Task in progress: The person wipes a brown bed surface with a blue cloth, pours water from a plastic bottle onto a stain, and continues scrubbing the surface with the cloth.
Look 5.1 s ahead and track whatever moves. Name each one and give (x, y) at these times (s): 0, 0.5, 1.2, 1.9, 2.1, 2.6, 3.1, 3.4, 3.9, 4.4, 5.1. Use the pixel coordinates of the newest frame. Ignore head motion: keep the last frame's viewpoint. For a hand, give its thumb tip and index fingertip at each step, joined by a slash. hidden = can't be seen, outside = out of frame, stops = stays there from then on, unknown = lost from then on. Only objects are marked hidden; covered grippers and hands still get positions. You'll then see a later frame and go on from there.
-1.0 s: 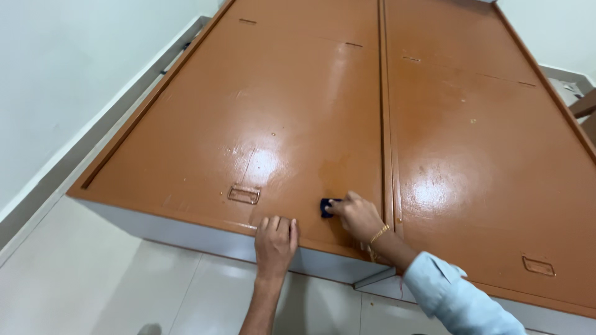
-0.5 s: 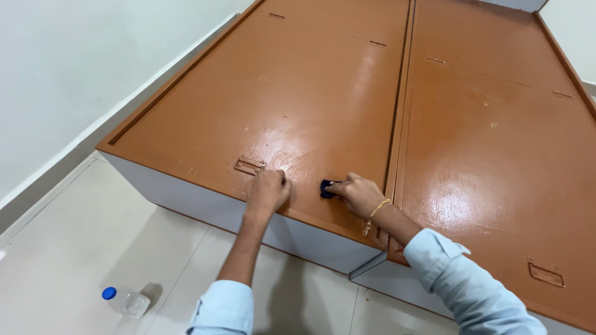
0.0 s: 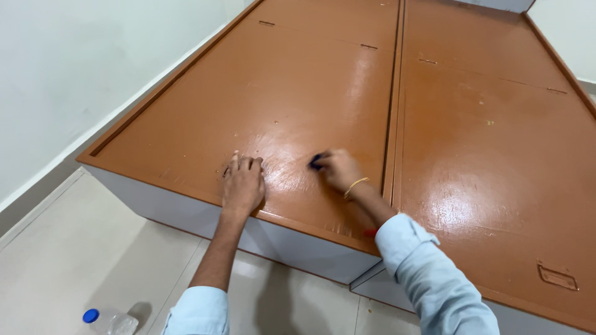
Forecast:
dark blue cloth: (317, 163) (343, 143) (315, 148) (317, 161) (321, 147) (319, 151) (301, 169) (285, 147) (289, 145) (275, 153) (255, 141)
left hand: (262, 174)/(258, 160) (253, 167)/(251, 152) (250, 174)/(251, 151) (247, 171)/(249, 151) (247, 171)/(249, 151) (251, 169)/(251, 153) (246, 168)/(245, 154) (247, 167)/(246, 155) (247, 167)/(246, 156) (247, 167)/(244, 151) (244, 171)/(239, 142)
right hand: (325, 170)/(316, 163) (348, 147)/(344, 142) (324, 153)/(316, 148) (323, 166)/(315, 161) (328, 148)/(321, 144) (327, 155)/(318, 153) (312, 172)/(302, 171) (291, 153)/(283, 150) (298, 149)/(290, 147) (287, 155)/(275, 157) (268, 143)/(257, 144)

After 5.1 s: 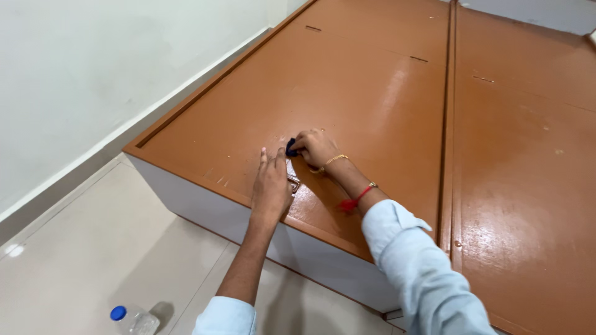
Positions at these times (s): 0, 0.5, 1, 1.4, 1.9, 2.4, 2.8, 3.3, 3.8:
dark blue cloth: (292, 147) (328, 138) (331, 131) (301, 146) (321, 123) (354, 126) (310, 147) (316, 138) (330, 133)
left hand: (281, 178)/(279, 147) (290, 181)/(284, 151) (291, 180)/(284, 154) (286, 176)/(284, 150) (297, 178)/(290, 148) (285, 177)/(284, 150) stops
right hand: (305, 151)/(293, 150) (334, 143)/(325, 138) (334, 133)/(328, 129) (314, 149)/(304, 147) (327, 127)/(319, 122) (358, 131)/(351, 127) (321, 153)/(312, 149) (321, 144)/(314, 140) (335, 138)/(328, 134)

